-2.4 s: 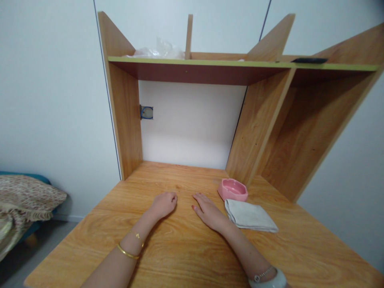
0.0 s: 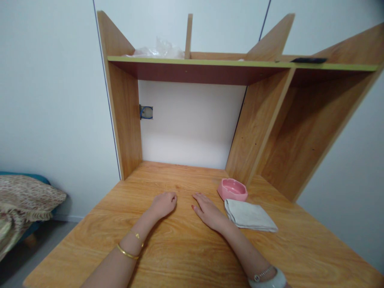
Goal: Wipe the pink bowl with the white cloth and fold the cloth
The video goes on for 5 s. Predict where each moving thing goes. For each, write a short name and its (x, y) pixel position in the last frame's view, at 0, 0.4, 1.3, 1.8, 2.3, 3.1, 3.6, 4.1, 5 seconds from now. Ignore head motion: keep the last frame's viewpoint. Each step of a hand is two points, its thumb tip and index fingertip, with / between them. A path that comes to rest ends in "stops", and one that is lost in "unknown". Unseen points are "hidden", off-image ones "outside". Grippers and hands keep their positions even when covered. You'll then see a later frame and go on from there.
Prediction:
pink faceted bowl: (233, 190) (233, 190) (233, 190) (233, 190) (233, 190) (232, 189) (231, 189) (198, 195) (186, 199)
right hand: (193, 206)/(192, 196) (194, 207)/(192, 196) (194, 207)/(193, 196) (193, 207)/(193, 197) (194, 206)/(192, 195) (243, 188)/(247, 189) (242, 189)/(243, 193) (212, 191)/(208, 183) (198, 195)/(194, 189)

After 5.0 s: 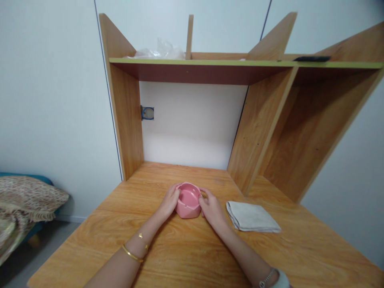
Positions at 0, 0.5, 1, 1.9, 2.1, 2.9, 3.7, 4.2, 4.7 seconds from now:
pink faceted bowl: (188, 200) hidden hidden (149, 181) stops
white cloth: (253, 217) (253, 217) (253, 217) (253, 217) (265, 221) (186, 204) (174, 205) (140, 203) (144, 204)
right hand: (200, 195)/(196, 190) (192, 204)/(192, 190) (194, 205)/(193, 191) (222, 201)/(224, 186) (233, 210)/(232, 198) (214, 204)/(200, 197) (208, 208)/(196, 198) (208, 207)/(196, 197) (205, 207)/(196, 198)

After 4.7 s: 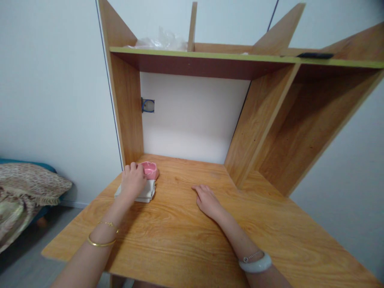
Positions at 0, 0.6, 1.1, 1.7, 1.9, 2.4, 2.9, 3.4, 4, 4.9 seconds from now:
white cloth: (143, 192) (130, 193) stops
left hand: (141, 174)/(141, 171) (176, 186)/(176, 181) (174, 189)/(176, 183) (174, 191)/(177, 185) stops

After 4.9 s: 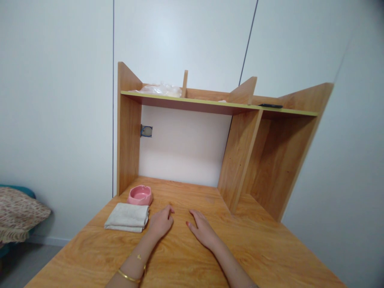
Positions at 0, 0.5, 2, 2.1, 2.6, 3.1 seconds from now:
pink faceted bowl: (140, 195) (140, 195) (153, 195) (158, 195) (173, 210) (172, 209)
left hand: (168, 219)/(172, 214) (168, 220)/(173, 214) (148, 189)/(152, 183) (153, 190)/(157, 183) (169, 205)/(175, 197) (149, 212)/(152, 202)

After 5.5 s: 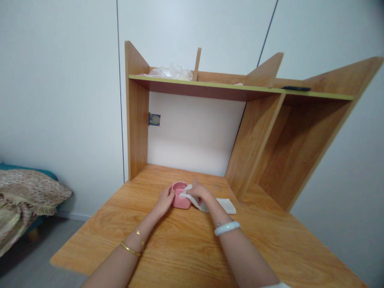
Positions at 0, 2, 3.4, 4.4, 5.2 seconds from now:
pink faceted bowl: (181, 195) (186, 187) (182, 200) (185, 193) (186, 189)
white cloth: (204, 205) (200, 207) (195, 209) (201, 207) (200, 211)
left hand: (175, 190)/(177, 185) (187, 199)/(179, 180) (181, 199)/(179, 188) (183, 199)/(179, 184) (185, 199)/(180, 179)
right hand: (186, 194)/(192, 182) (190, 190)/(203, 178) (191, 196)/(196, 178) (194, 192)/(204, 176) (189, 194)/(199, 182)

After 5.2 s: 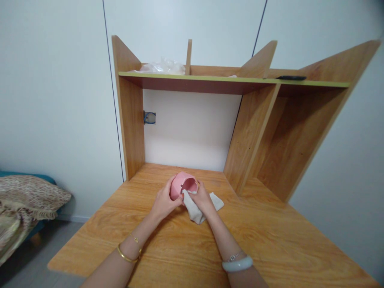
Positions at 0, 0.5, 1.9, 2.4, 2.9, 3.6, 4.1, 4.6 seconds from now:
pink faceted bowl: (184, 186) (179, 193) (230, 195) (235, 200) (238, 200) stops
white cloth: (195, 208) (195, 197) (183, 197) (182, 196) (183, 197) (185, 199) (185, 201) (186, 205)
left hand: (183, 196)/(176, 177) (175, 190)/(173, 181) (172, 195)/(178, 190) (157, 190)/(155, 183) (158, 191)/(157, 182) (161, 198)/(163, 194) (166, 193)/(165, 194) (170, 198)/(174, 196)
right hand: (186, 191)/(197, 179) (194, 183)/(202, 174) (237, 196)/(233, 195) (246, 196)/(248, 198) (204, 198)/(206, 201) (210, 202)/(211, 201) (211, 197)/(212, 196) (210, 198)/(213, 195)

